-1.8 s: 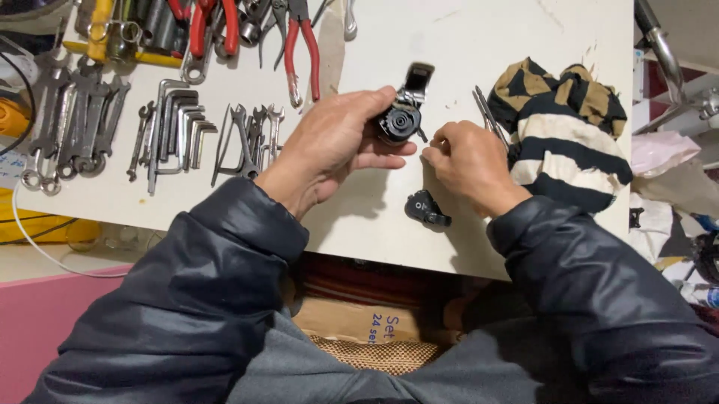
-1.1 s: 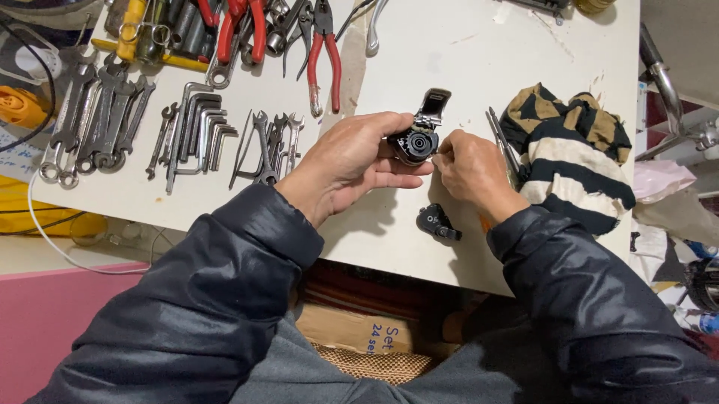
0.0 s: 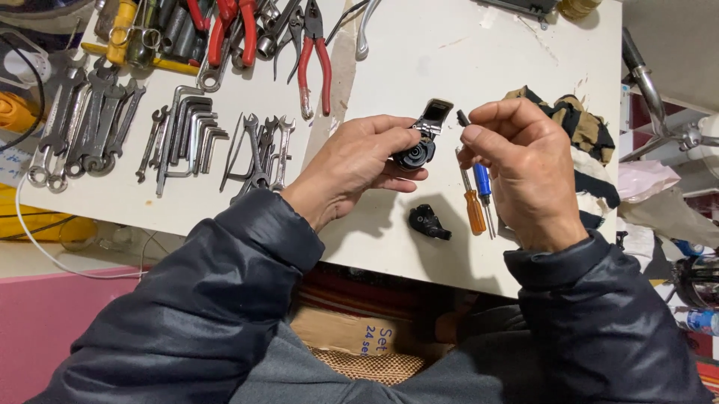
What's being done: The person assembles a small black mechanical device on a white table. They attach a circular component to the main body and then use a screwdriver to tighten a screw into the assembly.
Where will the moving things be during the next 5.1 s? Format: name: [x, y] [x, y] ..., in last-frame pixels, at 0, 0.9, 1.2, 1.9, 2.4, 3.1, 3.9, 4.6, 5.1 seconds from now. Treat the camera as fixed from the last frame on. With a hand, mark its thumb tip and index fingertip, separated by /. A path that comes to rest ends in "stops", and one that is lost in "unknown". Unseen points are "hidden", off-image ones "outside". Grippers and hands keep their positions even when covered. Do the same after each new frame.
black shifter main body with lever: [419, 144] [432, 152] [426, 151] [434, 157] [432, 153] [422, 147] [426, 158] [436, 163] [436, 165]
black round cover plate with clamp ring: [427, 221] [427, 221] [427, 221] [427, 221] [427, 221] [427, 221] [435, 227] [482, 180] [470, 182]
small black plastic insert: [463, 118] [442, 137] [433, 137] hidden hidden hidden hidden hidden hidden
left hand: [419, 132]/[422, 128] [435, 148]/[426, 139] [431, 148]/[426, 139] [436, 154]/[434, 140] [435, 150]/[434, 139] [420, 139]/[424, 132] [414, 134]/[428, 145] [431, 143]/[440, 154] [435, 149]/[444, 159]
right hand: [463, 129]/[471, 114] [455, 138]/[468, 119] [449, 140]/[460, 123] [439, 142]/[452, 134] [451, 131]/[448, 127] [456, 137]/[456, 131] [446, 241]/[449, 226] [496, 201]/[500, 187] [486, 196]/[491, 184]

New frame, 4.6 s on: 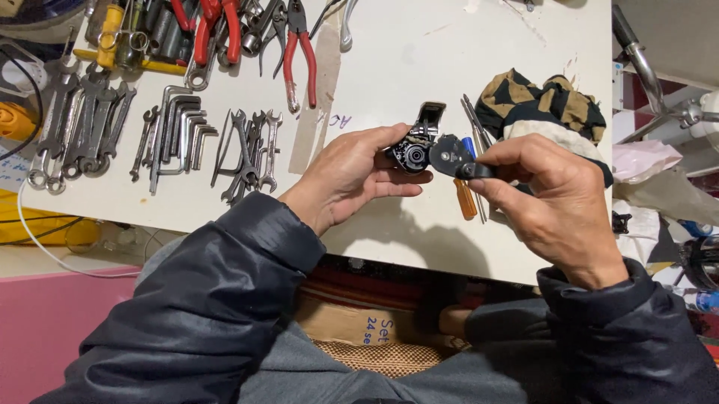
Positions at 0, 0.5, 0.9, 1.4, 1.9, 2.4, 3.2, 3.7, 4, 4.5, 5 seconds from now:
black shifter main body with lever: [415, 146] [415, 148] [417, 147] [420, 148] stops
black round cover plate with clamp ring: [455, 158] [442, 159] [434, 160] [431, 161] [430, 164] [433, 164] [445, 179] [452, 190] [439, 201] [422, 198] [414, 200]
left hand: [407, 126]/[419, 137] [411, 131]/[424, 142] [411, 135]/[427, 145] [414, 137]/[432, 143] [414, 138]/[432, 142] [415, 137]/[433, 140] [415, 136]/[429, 141] [413, 132]/[425, 144] [410, 129]/[427, 141] [415, 140]/[427, 151] [408, 137]/[421, 149]
right hand: [473, 179]/[476, 165] [462, 175]/[466, 162] [456, 176]/[462, 168] [448, 176]/[456, 166] [460, 176]/[455, 166] [463, 176]/[459, 165] [487, 166]/[470, 148] [476, 164]/[477, 151] [458, 178]/[458, 162] [446, 184]/[441, 167] [426, 192]/[424, 183]

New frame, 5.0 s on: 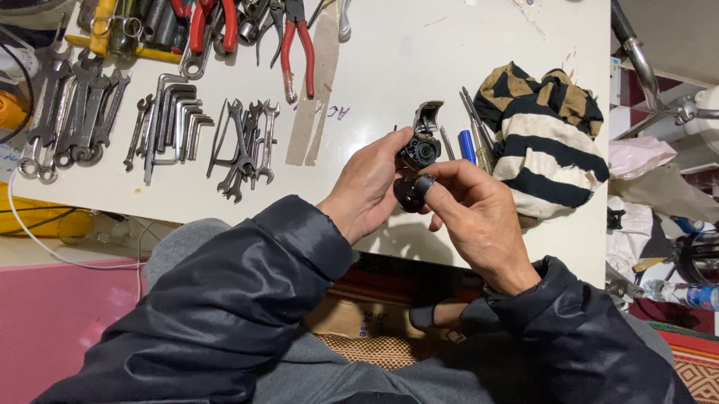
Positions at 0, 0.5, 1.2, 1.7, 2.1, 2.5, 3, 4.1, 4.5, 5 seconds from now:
black shifter main body with lever: [421, 145] [420, 141] [426, 152] [425, 153] [426, 155] [425, 157] [424, 159] [425, 158] [425, 160] [424, 152]
black round cover plate with clamp ring: [412, 192] [414, 183] [444, 146] [440, 146] [441, 148] [441, 149] [439, 151] [439, 151] [437, 152] [438, 142]
left hand: [407, 130]/[420, 142] [405, 125]/[420, 137] [423, 131]/[432, 136] [422, 135]/[435, 135] [422, 137]/[436, 134] [422, 140]/[433, 137] [416, 147]/[433, 148] [418, 146]/[435, 142] [415, 148]/[433, 143] [416, 137]/[433, 137]
right hand: [425, 184]/[422, 175] [407, 203]/[411, 182] [453, 156]/[453, 139] [450, 157]/[456, 132] [450, 157]/[459, 131] [451, 156]/[464, 132] [448, 159]/[458, 135] [451, 155]/[461, 135] [448, 156]/[454, 135] [442, 158]/[455, 132]

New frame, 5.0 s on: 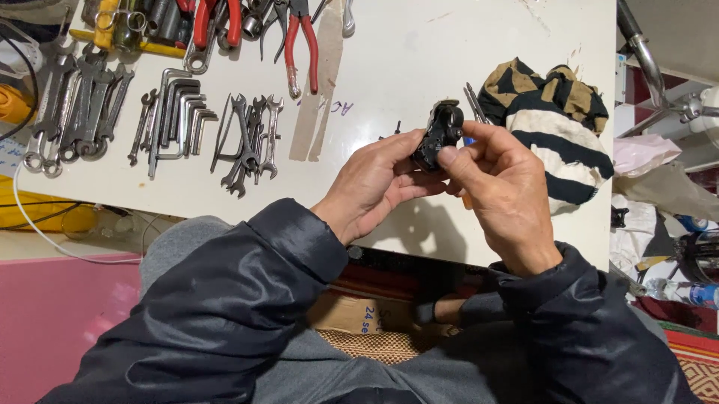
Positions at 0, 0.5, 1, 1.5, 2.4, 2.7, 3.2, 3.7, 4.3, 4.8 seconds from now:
black shifter main body with lever: [428, 147] [428, 145] [429, 139] [432, 149] [431, 167] [433, 170] [444, 166] [441, 168] [350, 89] [358, 107]
black round cover plate with clamp ring: [443, 137] [442, 139] [444, 133] [443, 139] [438, 147] [440, 151] [442, 146] [440, 148] [342, 67] [356, 91]
left hand: [420, 132]/[437, 132] [419, 132]/[435, 145] [416, 134]/[435, 139] [428, 139]/[442, 139] [432, 149]/[451, 144] [432, 154]/[450, 152] [433, 152]/[454, 153] [434, 150]/[453, 166] [338, 80]/[353, 90] [356, 116]/[361, 96]
right hand: [446, 153]/[459, 127] [433, 167]/[460, 121] [434, 161]/[464, 117] [430, 168]/[453, 124] [439, 162]/[456, 106] [436, 166]/[454, 119] [482, 136]/[471, 114] [472, 142]/[469, 120] [440, 142]/[438, 132] [394, 137]/[394, 127]

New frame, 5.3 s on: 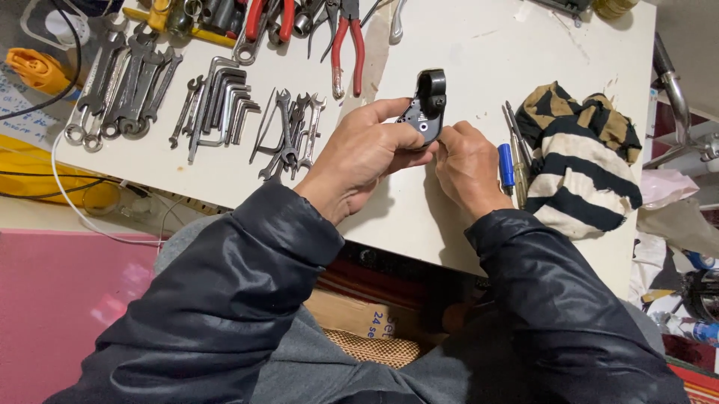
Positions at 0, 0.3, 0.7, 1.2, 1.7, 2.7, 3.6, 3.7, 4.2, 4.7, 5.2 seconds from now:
black shifter main body with lever: [421, 121] [411, 114] [418, 103] [431, 112] [433, 114] [439, 126] [458, 134] [458, 134] [443, 132] stops
black round cover plate with clamp ring: [426, 110] [416, 103] [423, 93] [439, 103] [446, 107] [446, 117] [459, 123] [458, 123] [451, 124] stops
long black screw: [446, 129] [456, 119] [470, 105] [459, 125] [455, 127] hidden hidden hidden hidden hidden hidden
large wooden-handled screwdriver: [525, 151] [525, 151] [525, 151] [525, 151] [525, 151] [525, 151] [525, 151] [525, 151] [525, 151] [548, 150] [557, 145]
left hand: [421, 142]/[410, 107] [417, 134]/[401, 99] [421, 129]/[404, 91] [440, 131]/[423, 95] [440, 142]/[433, 97] [442, 145]/[429, 110] [458, 146]/[445, 113] stops
right hand: [442, 142]/[437, 144] [446, 137]/[444, 141] [473, 114]/[476, 101] [468, 124]/[472, 112] [456, 130]/[467, 123] [505, 151]/[509, 142] [556, 180]/[551, 180] [543, 177]/[545, 177] [523, 157]/[528, 160] [530, 154]/[531, 163] [524, 153]/[528, 157]

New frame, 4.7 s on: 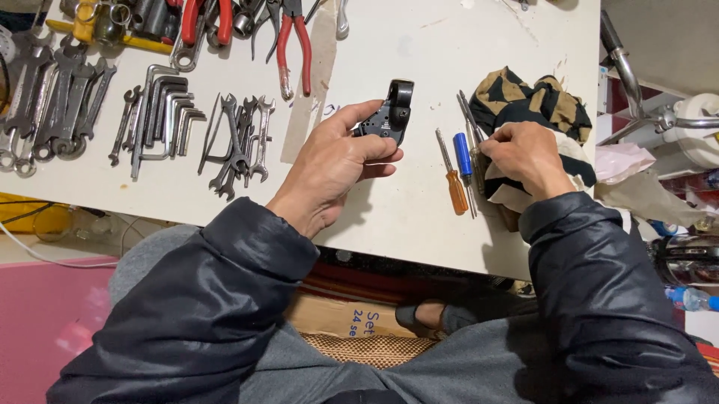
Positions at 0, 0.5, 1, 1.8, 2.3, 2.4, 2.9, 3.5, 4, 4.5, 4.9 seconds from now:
black shifter main body with lever: [382, 123] [385, 123] [392, 123] [390, 123] [381, 115] [379, 113] [393, 104] [398, 109] [389, 99] [392, 95] [395, 98]
black round cover plate with clamp ring: [390, 114] [393, 115] [399, 114] [399, 114] [388, 106] [386, 104] [399, 96] [404, 101] [397, 91] [405, 91] [408, 93]
large wooden-handled screwdriver: [482, 138] [483, 135] [531, 99] [478, 114] [482, 121] [486, 122] [511, 132] [546, 129] [533, 161] [515, 182] [515, 185]
left hand: [390, 143]/[381, 104] [394, 144]/[384, 104] [400, 144]/[390, 103] [402, 145]/[390, 103] [391, 136]/[376, 94] [390, 134]/[375, 92] [396, 125]/[382, 86] [383, 92]/[400, 89] [375, 82]/[389, 83] [381, 87]/[391, 75] [386, 91]/[394, 78]
right hand: [484, 141]/[486, 150] [477, 140]/[482, 143] [544, 76]/[543, 80] [465, 122]/[469, 113] [506, 97]/[471, 110] [488, 121]/[472, 114] [524, 171]/[504, 126] [557, 196]/[546, 130] [555, 220]/[562, 156] [545, 235]/[545, 181] [546, 239]/[546, 183]

